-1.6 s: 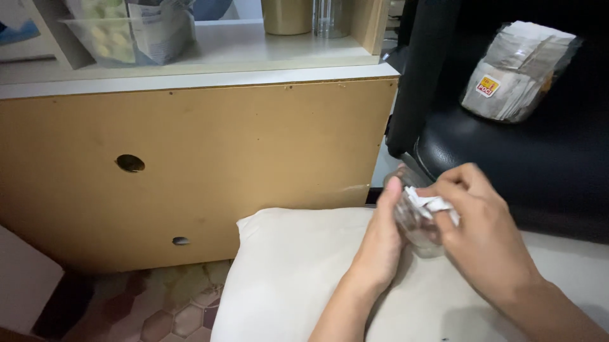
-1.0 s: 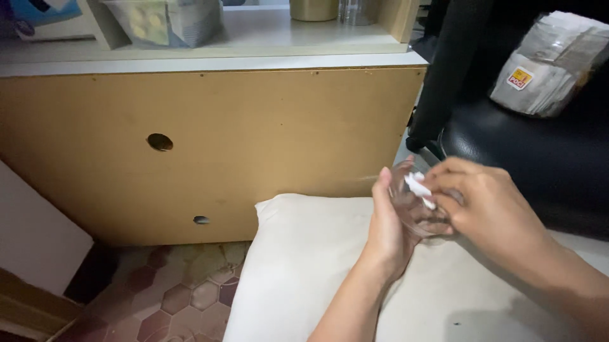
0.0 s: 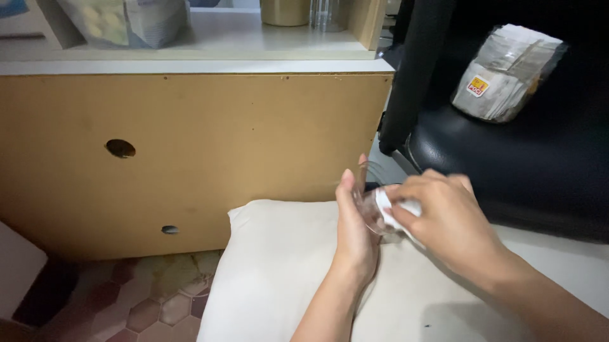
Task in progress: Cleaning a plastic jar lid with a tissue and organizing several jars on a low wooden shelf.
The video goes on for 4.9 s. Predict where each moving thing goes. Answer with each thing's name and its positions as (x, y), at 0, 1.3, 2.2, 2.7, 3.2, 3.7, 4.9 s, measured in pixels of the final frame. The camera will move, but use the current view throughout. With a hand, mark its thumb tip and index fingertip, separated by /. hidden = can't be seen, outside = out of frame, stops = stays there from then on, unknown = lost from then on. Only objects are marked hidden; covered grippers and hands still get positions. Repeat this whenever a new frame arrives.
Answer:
clear plastic jar lid: (379, 201) (383, 203) (400, 194) (400, 190) (396, 186) (396, 188) (435, 179)
white tissue: (394, 210) (393, 192) (413, 184) (417, 179) (415, 187) (410, 206) (430, 192)
left hand: (345, 173)/(365, 158) (354, 174)/(378, 154) (372, 159)/(392, 140) (366, 164)/(392, 138) (363, 160)/(388, 137) (364, 159)/(381, 136) (441, 234)/(402, 145)
right hand: (396, 206)/(394, 199) (379, 186)/(381, 180) (395, 170)/(397, 161) (404, 167)/(409, 161) (408, 174)/(415, 170) (404, 193)/(411, 189) (446, 216)/(429, 199)

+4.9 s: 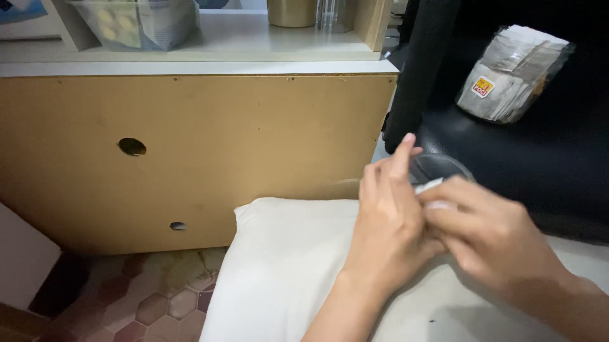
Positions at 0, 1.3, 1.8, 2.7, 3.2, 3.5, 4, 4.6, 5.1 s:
clear plastic jar lid: (438, 179) (410, 184) (439, 198) (425, 192) (425, 177) (420, 180) (414, 169) (431, 181) (426, 175)
white tissue: (433, 192) (437, 207) (448, 177) (428, 177) (447, 196) (460, 207) (437, 182) (455, 154) (447, 185)
left hand: (444, 235)/(405, 145) (401, 166)/(416, 165) (446, 186)/(427, 159) (414, 174)/(419, 155) (449, 225)/(387, 145) (441, 212)/(385, 140) (409, 162)/(410, 147) (424, 172)/(430, 158) (418, 165)/(427, 153)
right hand: (449, 217)/(432, 199) (425, 210)/(416, 194) (445, 184)/(434, 167) (433, 171)/(424, 161) (457, 189)/(437, 176) (472, 187)/(437, 185) (446, 184)/(445, 168) (449, 159)/(447, 131) (455, 181)/(443, 165)

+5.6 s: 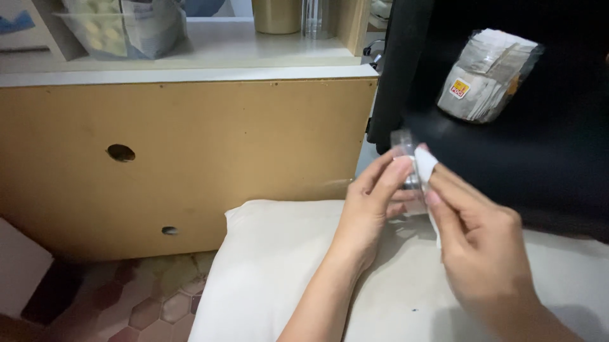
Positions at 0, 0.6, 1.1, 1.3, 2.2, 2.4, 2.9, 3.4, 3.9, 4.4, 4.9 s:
clear plastic jar lid: (409, 172) (430, 177) (420, 176) (426, 180) (427, 177) (407, 168) (404, 169) (404, 169) (415, 182) (403, 180) (402, 176)
white tissue: (427, 176) (442, 152) (440, 170) (435, 160) (451, 162) (440, 177) (435, 192) (419, 179) (442, 168) (429, 158) (441, 154)
left hand: (403, 165)/(405, 153) (422, 172)/(420, 151) (407, 170)/(413, 150) (416, 171)/(421, 154) (422, 178)/(417, 149) (394, 166)/(401, 144) (389, 167)/(407, 150) (380, 161)/(413, 159) (398, 170)/(432, 173) (371, 161)/(431, 166) (367, 159)/(423, 156)
right hand: (431, 193)/(429, 162) (447, 163)/(437, 131) (447, 175)/(438, 153) (446, 185)/(438, 151) (443, 168)/(444, 130) (435, 184)/(433, 159) (438, 205)/(430, 174) (421, 200)/(409, 172) (440, 175)/(434, 150) (422, 173)/(414, 149) (432, 166)/(424, 142)

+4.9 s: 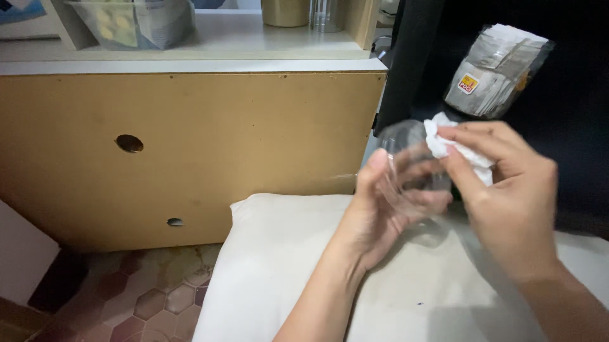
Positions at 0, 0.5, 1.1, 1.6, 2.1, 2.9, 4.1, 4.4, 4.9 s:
clear plastic jar lid: (412, 169) (419, 175) (436, 194) (436, 175) (450, 181) (455, 179) (522, 140) (557, 144) outside
white tissue: (454, 146) (461, 169) (444, 140) (460, 164) (472, 158) (479, 164) (576, 119) (604, 105) (604, 105)
left hand: (378, 151)/(433, 149) (401, 162)/(434, 166) (437, 178)/(450, 168) (426, 166)/(433, 156) (444, 182)/(441, 157) (453, 189)/(436, 149) (597, 180)/(466, 101) (599, 207)/(538, 97) (567, 130)/(478, 36)
right hand: (444, 159)/(437, 134) (449, 158)/(449, 134) (471, 159)/(429, 144) (455, 167)/(449, 141) (457, 155)/(453, 137) (470, 172)/(458, 144) outside (555, 168)/(533, 109) outside

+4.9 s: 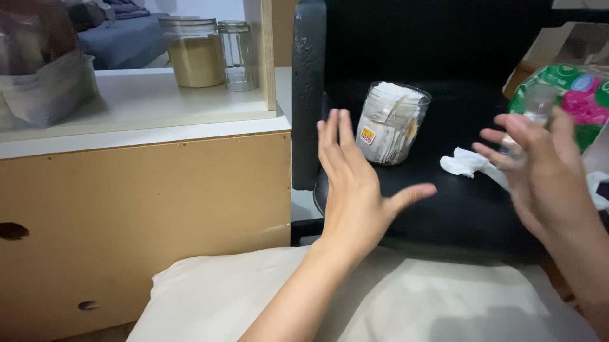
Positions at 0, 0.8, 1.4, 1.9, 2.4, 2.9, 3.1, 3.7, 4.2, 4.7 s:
clear plastic jar lid: (528, 122) (439, 118) (408, 89) (404, 97) (409, 94) (413, 93) (411, 95) (403, 97) (406, 93) (272, 41)
clear plastic jar of tea sachets: (391, 124) (398, 114) (403, 118) (403, 121) (405, 118) (407, 119) (406, 121) (402, 123) (404, 125) (292, 101)
left hand: (432, 190)/(340, 115) (414, 148)/(348, 96) (420, 160)/(372, 109) (417, 159)/(374, 111) (416, 158)/(371, 112) (418, 157)/(371, 112) (419, 159)/(370, 111) (422, 157)/(372, 112) (427, 156)/(372, 114) (264, 115)/(295, 98)
right hand: (515, 128)/(534, 100) (445, 96)/(437, 107) (391, 108)/(394, 63) (385, 121)/(381, 87) (385, 113)/(385, 76) (399, 84)/(428, 77) (403, 105)/(388, 67) (382, 114)/(384, 84) (386, 107)/(387, 63) (322, 117)/(308, 83)

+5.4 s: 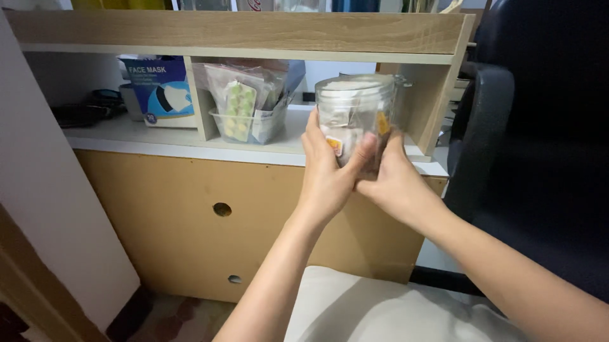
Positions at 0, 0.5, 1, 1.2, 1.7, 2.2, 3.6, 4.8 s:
clear plastic jar lid: (355, 87) (318, 91) (320, 88) (321, 88) (319, 81) (309, 76) (317, 66) (312, 71)
clear plastic jar of tea sachets: (355, 123) (320, 121) (320, 116) (321, 114) (320, 108) (310, 100) (316, 90) (311, 96)
left hand: (372, 140)/(313, 106) (343, 135)/(282, 108) (343, 129)/(291, 111) (346, 129)/(295, 111) (342, 123)/(294, 104) (332, 115)/(286, 101) (330, 104)/(302, 90) (329, 125)/(294, 95)
right hand: (349, 181)/(370, 141) (331, 169)/(349, 134) (354, 147)/(356, 140) (366, 124)/(377, 107) (353, 123)/(373, 83) (339, 109)/(343, 62) (343, 108)/(356, 59) (342, 113)/(367, 65)

